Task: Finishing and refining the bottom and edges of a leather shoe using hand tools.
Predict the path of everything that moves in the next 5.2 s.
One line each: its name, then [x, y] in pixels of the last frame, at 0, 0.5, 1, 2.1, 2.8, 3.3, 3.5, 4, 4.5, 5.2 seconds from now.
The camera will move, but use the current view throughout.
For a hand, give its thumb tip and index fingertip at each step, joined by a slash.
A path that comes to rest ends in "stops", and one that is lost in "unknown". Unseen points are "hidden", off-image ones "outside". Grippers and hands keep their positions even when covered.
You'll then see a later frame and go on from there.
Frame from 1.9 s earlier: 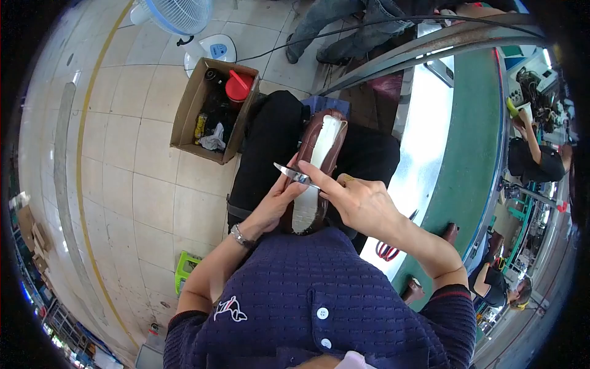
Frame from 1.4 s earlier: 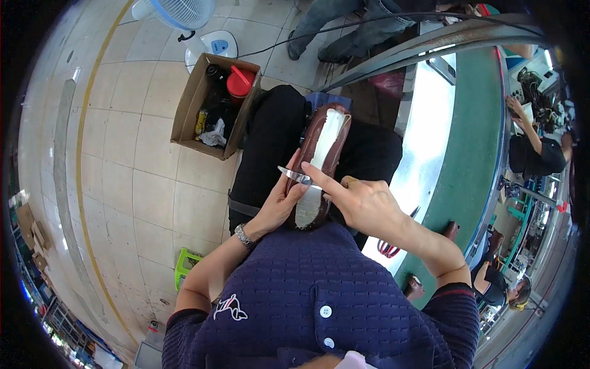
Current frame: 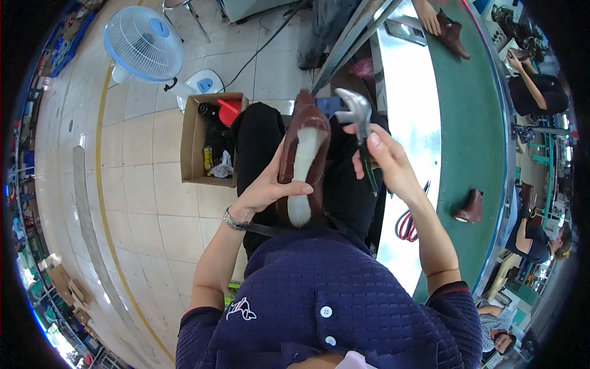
brown leather ankle boot: [304, 161] [317, 193] [318, 190] [317, 192] [318, 183] stops
green-handled lasting pliers: [362, 137] [349, 206] [351, 227] [350, 223] [348, 208] [406, 184] [407, 189] stops
left hand: [310, 191]/[298, 134] [303, 197]/[312, 157] [329, 167]/[321, 167] [324, 164]/[320, 169] [323, 149]/[320, 161] [324, 153]/[319, 164] [323, 157]/[320, 165] [321, 158]/[319, 162] [321, 225]/[303, 183] [320, 223]/[302, 186]
right hand: [368, 135]/[347, 134] [337, 207]/[337, 210] [333, 219]/[346, 244] [332, 213]/[353, 241] [331, 209]/[347, 223] [408, 189]/[412, 174] [353, 197]/[361, 163] [314, 205]/[333, 154] [319, 208]/[325, 152] [319, 211]/[324, 159]

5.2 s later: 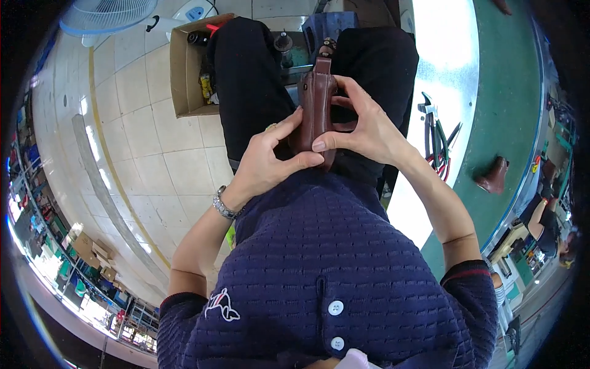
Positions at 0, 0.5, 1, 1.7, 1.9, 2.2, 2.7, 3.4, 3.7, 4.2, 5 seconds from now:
brown leather ankle boot: [316, 113] [315, 108] [416, 30] [484, 80] [486, 86] [479, 51] [475, 38] [474, 65] [478, 63] [474, 94] [462, 44]
left hand: [319, 164]/[299, 112] [325, 163]/[298, 79] [405, 104]/outside [438, 126]/[510, 55] [448, 133]/[516, 68] [440, 107]/[496, 19] [448, 97]/outside [438, 121]/[483, 20] [431, 125]/[483, 18] [497, 117]/[496, 31] [488, 12]/outside
right hand: [316, 150]/[327, 79] [318, 129]/[325, 70] [496, 46]/[477, 4] [499, 114]/[501, 41] [496, 120]/[495, 45] [497, 67]/[493, 25] [502, 89]/[500, 45] [434, 117]/[495, 88] [450, 131]/[502, 88] [467, 141]/[496, 51] [407, 95]/[472, 54]

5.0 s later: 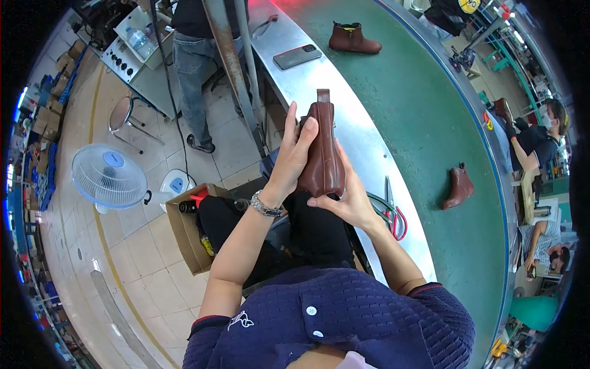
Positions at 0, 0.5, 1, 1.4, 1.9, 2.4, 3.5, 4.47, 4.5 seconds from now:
brown leather ankle boot: [322, 148] [323, 158] [324, 181] [320, 176] [350, 163] [390, 180] [435, 173] [428, 179] [428, 179]
left hand: [310, 120]/[297, 107] [314, 185]/[289, 161] [337, 217]/[306, 194] [338, 214]/[300, 189] [347, 203]/[325, 164] [361, 214]/[374, 194] [341, 220]/[342, 197] [335, 191]/[338, 173] [335, 192]/[337, 174]
right hand: [311, 206]/[335, 143] [337, 193]/[340, 149] [340, 191]/[326, 160] [338, 185]/[318, 157] [364, 160]/[353, 147] [411, 176]/[392, 169] [447, 157]/[457, 162] [353, 44]/[362, 35] [347, 42]/[357, 32]

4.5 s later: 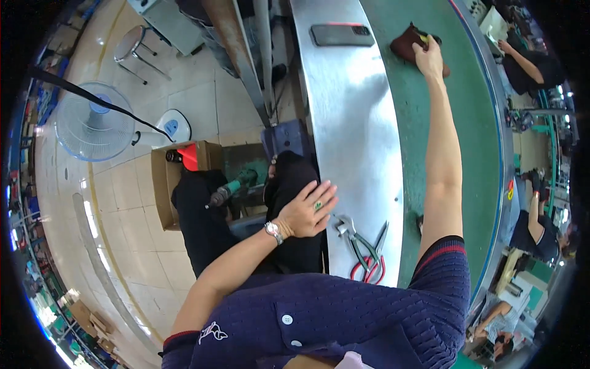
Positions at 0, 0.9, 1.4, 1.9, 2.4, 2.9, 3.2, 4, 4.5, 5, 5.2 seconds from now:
brown leather ankle boot: [414, 46] [412, 213] [264, 279] [219, 228] [195, 249] [201, 256] [207, 254] [214, 252] stops
green-handled lasting pliers: [357, 241] [357, 241] [357, 241] [357, 241] [353, 241] [299, 276] [289, 275] [270, 279] [271, 290] [274, 296] [273, 297]
left hand: [326, 216]/[336, 198] [342, 229]/[331, 173] [272, 281]/[262, 222] [220, 270]/[211, 229] [189, 245]/[193, 230] [202, 242]/[207, 221] [209, 242]/[212, 216] [194, 253]/[210, 253] [236, 318]/[240, 314] [234, 318]/[232, 308] [229, 305]/[228, 300]
right hand: [413, 42]/[428, 35] [474, 154]/[466, 164] [271, 251]/[274, 244] [350, 231]/[364, 213] [352, 245]/[362, 231] [306, 271]/[312, 235] [297, 274]/[307, 237] [279, 299]/[279, 282] [278, 312]/[278, 293] [282, 319]/[282, 295] [280, 318]/[280, 293]

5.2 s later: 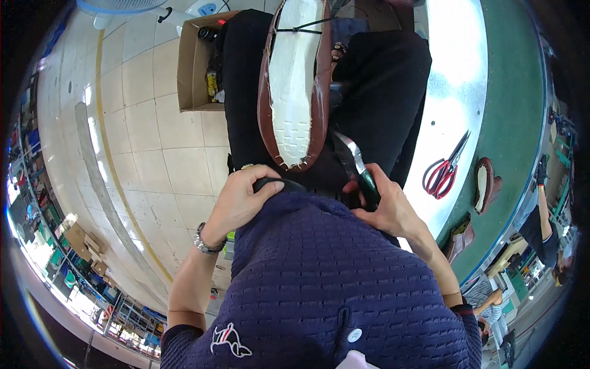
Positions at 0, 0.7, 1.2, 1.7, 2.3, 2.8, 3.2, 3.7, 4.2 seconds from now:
green-handled lasting pliers: [361, 172] [358, 170] [351, 196] [351, 189] [339, 221] [372, 203] [393, 202] [392, 192] [406, 175]
left hand: [279, 187]/[277, 179] [292, 212]/[289, 187] [288, 192]/[293, 180] [288, 185]/[294, 178] [292, 200]/[297, 179] [284, 175]/[283, 174] [266, 163]/[270, 164] [270, 191]/[270, 191] [261, 156]/[260, 153]
right hand: [353, 212]/[356, 175] [342, 196]/[358, 158] [336, 215]/[345, 171] [336, 191]/[338, 170] [345, 160]/[341, 144] [354, 184]/[359, 162] [371, 204]/[378, 184] [382, 195]/[389, 180] [400, 184]/[402, 167]

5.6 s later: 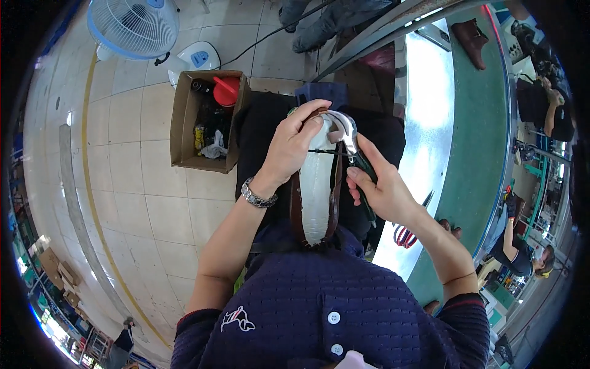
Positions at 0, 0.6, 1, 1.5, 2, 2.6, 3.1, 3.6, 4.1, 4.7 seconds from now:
brown leather ankle boot: [316, 180] [319, 179] [321, 177] [318, 177] [322, 178] [338, 150] [279, 147] [256, 123] [283, 174] [310, 177]
green-handled lasting pliers: [356, 157] [357, 150] [366, 105] [338, 124] [341, 114] [394, 152] [333, 152] [415, 150] [417, 165] [417, 165]
left hand: [319, 120]/[328, 107] [319, 118]/[322, 106] [319, 118]/[320, 104] [313, 120]/[314, 106] [319, 154]/[301, 108] [320, 207]/[291, 114] [281, 182]/[244, 101] [257, 187]/[248, 143] [269, 187]/[265, 160] [306, 179]/[291, 159]
right hand: [351, 171]/[350, 135] [364, 173]/[355, 136] [364, 147]/[366, 100] [354, 148]/[343, 102] [349, 142]/[339, 95] [362, 208]/[371, 129] [306, 217]/[311, 146] [402, 158]/[429, 140] [408, 220]/[417, 219] [410, 230]/[408, 226]

